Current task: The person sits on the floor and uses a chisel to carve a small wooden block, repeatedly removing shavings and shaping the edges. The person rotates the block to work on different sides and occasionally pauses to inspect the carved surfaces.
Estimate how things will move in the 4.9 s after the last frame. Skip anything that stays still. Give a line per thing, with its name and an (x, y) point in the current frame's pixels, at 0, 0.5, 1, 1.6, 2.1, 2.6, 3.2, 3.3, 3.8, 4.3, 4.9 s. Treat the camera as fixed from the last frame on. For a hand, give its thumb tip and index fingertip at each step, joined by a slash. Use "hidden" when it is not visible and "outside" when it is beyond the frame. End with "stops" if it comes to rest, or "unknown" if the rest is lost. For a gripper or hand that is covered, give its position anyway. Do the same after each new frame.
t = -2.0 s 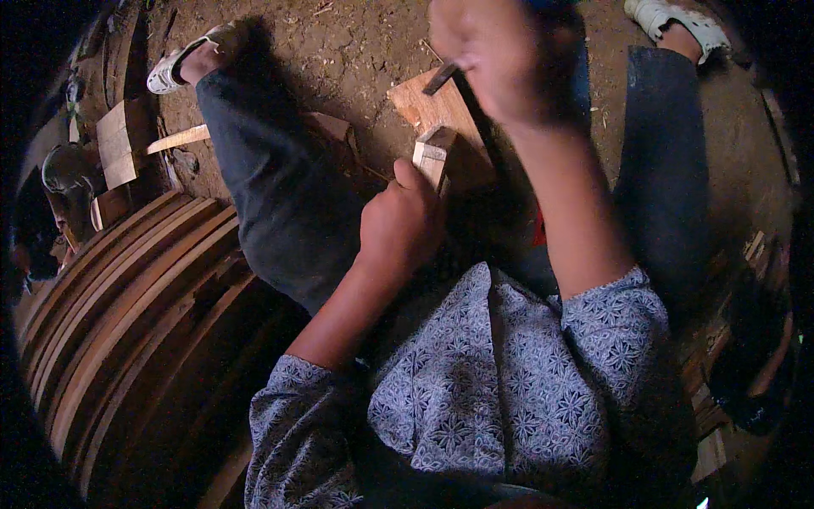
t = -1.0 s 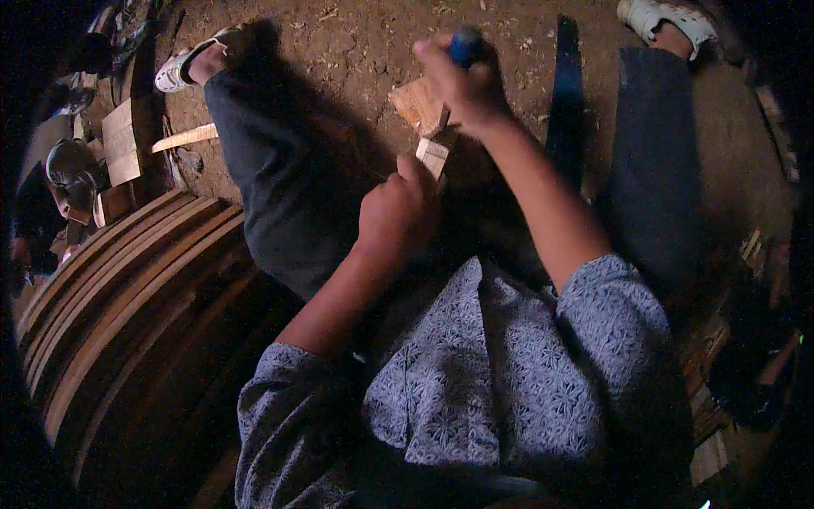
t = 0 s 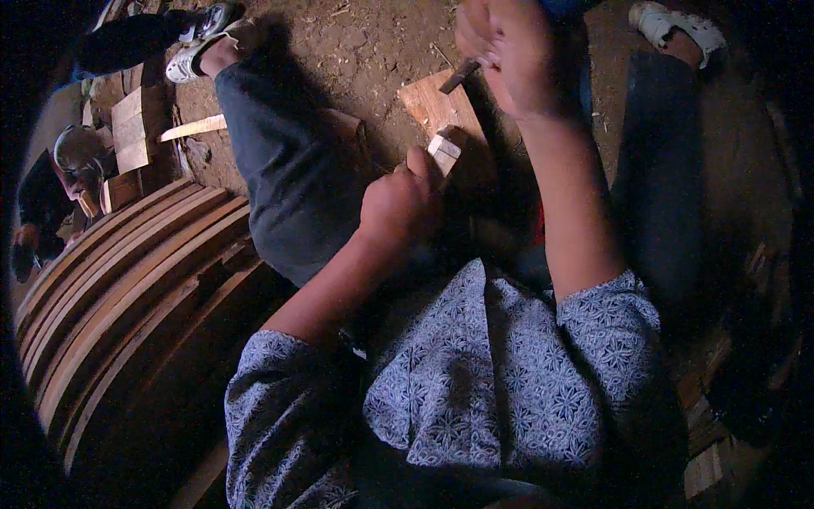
blue-handled chisel: (467, 69) (457, 37) (442, 61) (459, 75) (461, 62) (510, 48) (517, 38) (499, 53) (512, 37) (489, 76) (496, 52)
right hand: (471, 8)/(497, 36) (412, 41)/(435, 62) (409, 54)/(430, 73) (452, 9)/(462, 47) (423, 65)/(433, 77) (464, 20)/(480, 54) (458, 33)/(484, 61) (457, 38)/(477, 63) (457, 20)/(474, 50) outside/(509, 20) (451, 44)/(466, 70)

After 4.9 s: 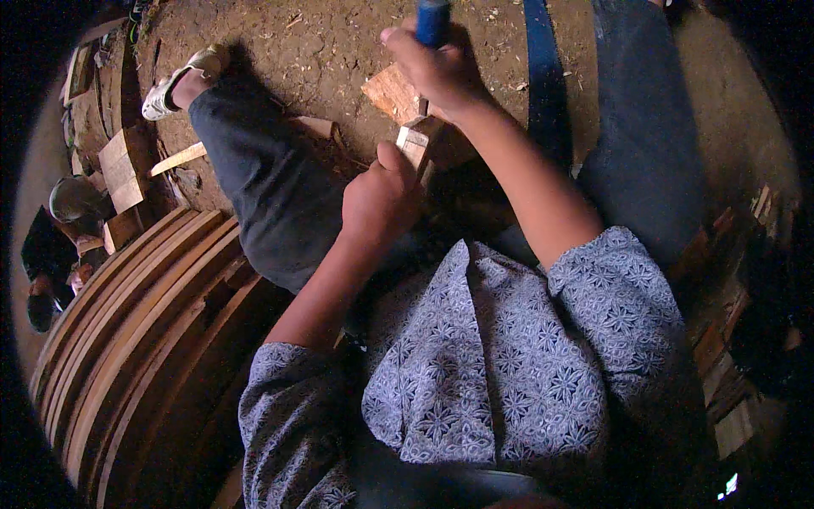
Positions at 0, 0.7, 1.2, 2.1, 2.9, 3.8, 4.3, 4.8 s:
blue-handled chisel: (431, 32) (431, 38) (453, 12) (426, 36) (430, 34) (449, 24) (443, 45) (477, 65)
small box-shaped wooden block: (413, 148) (415, 147) (413, 151) (414, 142) (417, 147) (394, 160) (404, 149) (402, 152)
left hand: (408, 173)/(387, 164) (409, 176)/(389, 166) (409, 176)/(386, 164) (417, 171)/(392, 160) (415, 176)/(392, 164) (377, 162)/(361, 141) (379, 146)/(373, 118) (376, 156)/(365, 129)
right hand: (384, 35)/(405, 57) (386, 38)/(410, 62) (379, 8)/(407, 34) (389, 39)/(406, 59) (391, 46)/(408, 62) (408, 20)/(421, 50) outside/(422, 10) (483, 4)/(478, 44)

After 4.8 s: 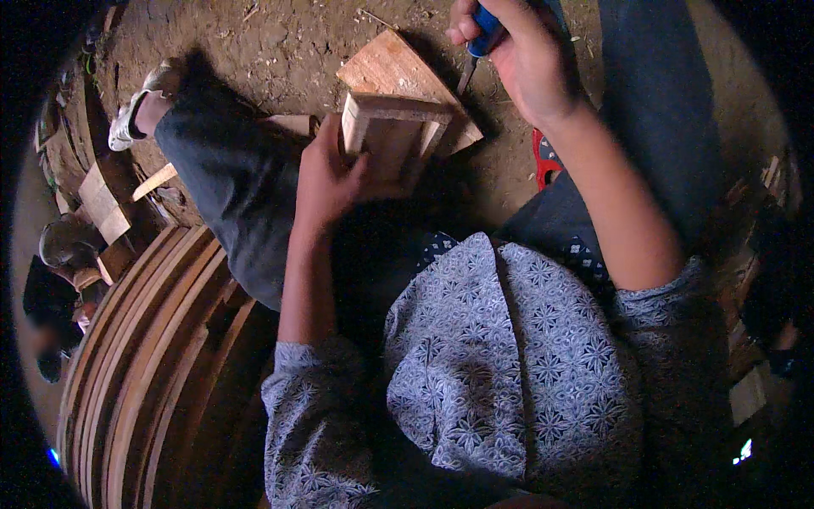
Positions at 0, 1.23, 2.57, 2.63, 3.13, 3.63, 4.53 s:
blue-handled chisel: (481, 41) (407, 43) (439, 30) (466, 19) (562, 47) (513, 105) (474, 102)
small box-shaped wooden block: (393, 144) (409, 143) (413, 146) (403, 150) (413, 218) (412, 260) (431, 240)
left hand: (363, 151)/(347, 122) (403, 173)/(380, 161) (401, 182)/(386, 170) (393, 180)/(377, 168) (388, 222)/(396, 149) (396, 234)/(472, 190) (396, 208)/(474, 202)
right hand: outside/(479, 14) outside/(385, 42) outside/(431, 49) outside/(449, 32) (508, 132)/(454, 71) (458, 194)/(421, 153) (422, 178)/(387, 132)

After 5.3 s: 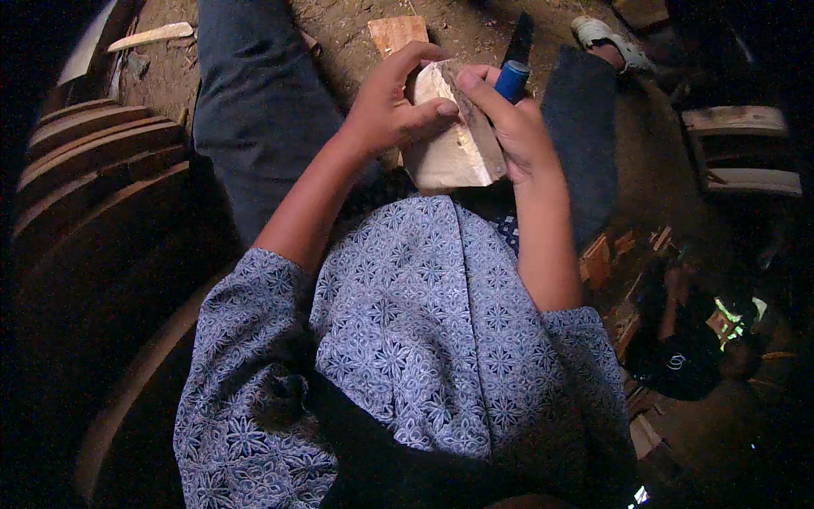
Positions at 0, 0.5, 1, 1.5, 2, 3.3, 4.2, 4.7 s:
blue-handled chisel: (510, 85) (524, 83) (502, 78) (487, 90) (513, 91) (582, 123) (505, 126) (499, 133)
small box-shaped wooden block: (453, 130) (463, 143) (459, 155) (464, 174) (458, 129) (412, 116) (394, 72) (396, 73)
left hand: (453, 108)/(443, 59) (462, 129)/(459, 58) (454, 131)/(440, 79) (438, 137)/(444, 98) (474, 217)/(437, 85) (397, 61)/(388, 54) (407, 106)/(357, 34) (413, 109)/(365, 42)
right hand: (467, 75)/(456, 78) (476, 77)/(461, 80) (450, 89)/(445, 89) (452, 100)/(435, 103) (471, 79)/(454, 67) (666, 111)/(627, 89) (535, 145)/(524, 129) (514, 150)/(506, 123)

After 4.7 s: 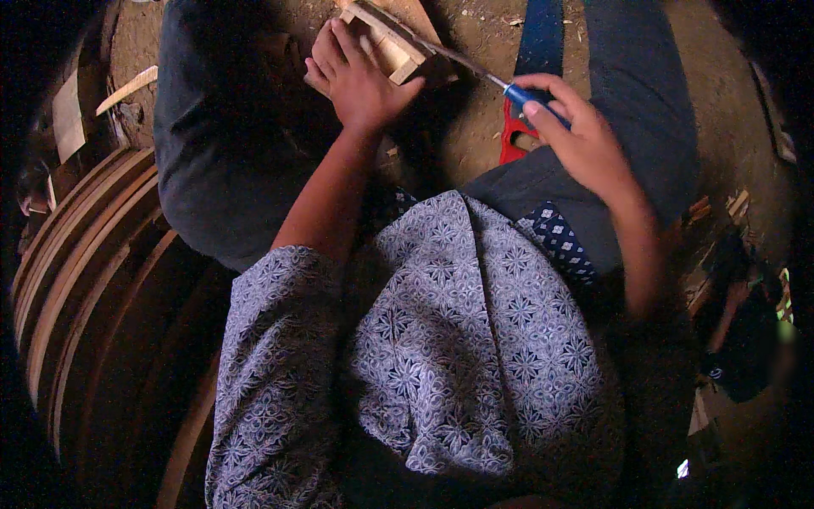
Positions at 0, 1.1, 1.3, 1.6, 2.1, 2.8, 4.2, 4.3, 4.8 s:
blue-handled chisel: (511, 92) (512, 98) (489, 77) (522, 101) (519, 104) (504, 100) (491, 90) (498, 91) (504, 93)
small box-shaped wooden block: (385, 46) (391, 52) (400, 54) (398, 54) (393, 55) (382, 56) (386, 60) (386, 60) (393, 64)
left hand: (417, 78)/(338, 24) (420, 86)/(344, 30) (429, 89)/(349, 30) (433, 89)/(351, 29) (423, 90)/(349, 32) (414, 83)/(338, 34) unknown
right hand: (531, 109)/(518, 79) (525, 114)/(510, 87) (497, 92)/(483, 66) (537, 116)/(523, 94) (533, 119)/(518, 96) (515, 114)/(503, 89) (504, 105)/(492, 82) (510, 109)/(497, 83) (516, 105)/(503, 81)

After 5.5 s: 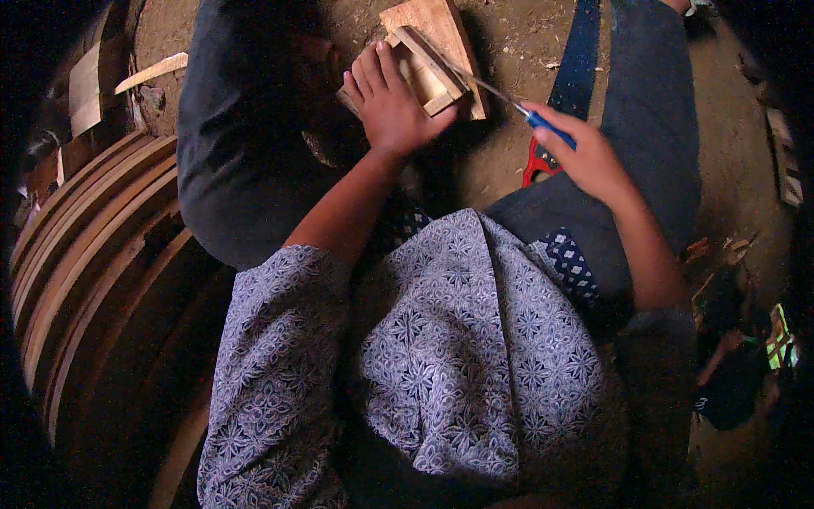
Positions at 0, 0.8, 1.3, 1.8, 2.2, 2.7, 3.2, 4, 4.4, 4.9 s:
blue-handled chisel: (529, 116) (525, 120) (485, 78) (502, 102) (511, 116) (490, 98) (499, 108) (509, 117) (511, 119) (497, 105)
small box-shaped wooden block: (422, 74) (411, 74) (412, 67) (405, 65) (401, 68) (403, 67) (400, 68) (400, 61) stops
left hand: (452, 105)/(384, 47) (443, 103)/(377, 46) (441, 99)/(375, 42) (431, 99)/(366, 41) (425, 98)/(363, 40) (426, 98)/(364, 39) (427, 96)/(363, 41) (402, 66)/(355, 37) stops
right hand: (535, 129)/(526, 102) (532, 130)/(522, 105) (500, 104)/(492, 78) (510, 119)/(501, 96) (517, 132)/(507, 109) (496, 119)/(488, 95) (507, 125)/(499, 100) (515, 124)/(513, 116) (512, 125)/(512, 118) (501, 116)/(501, 106)

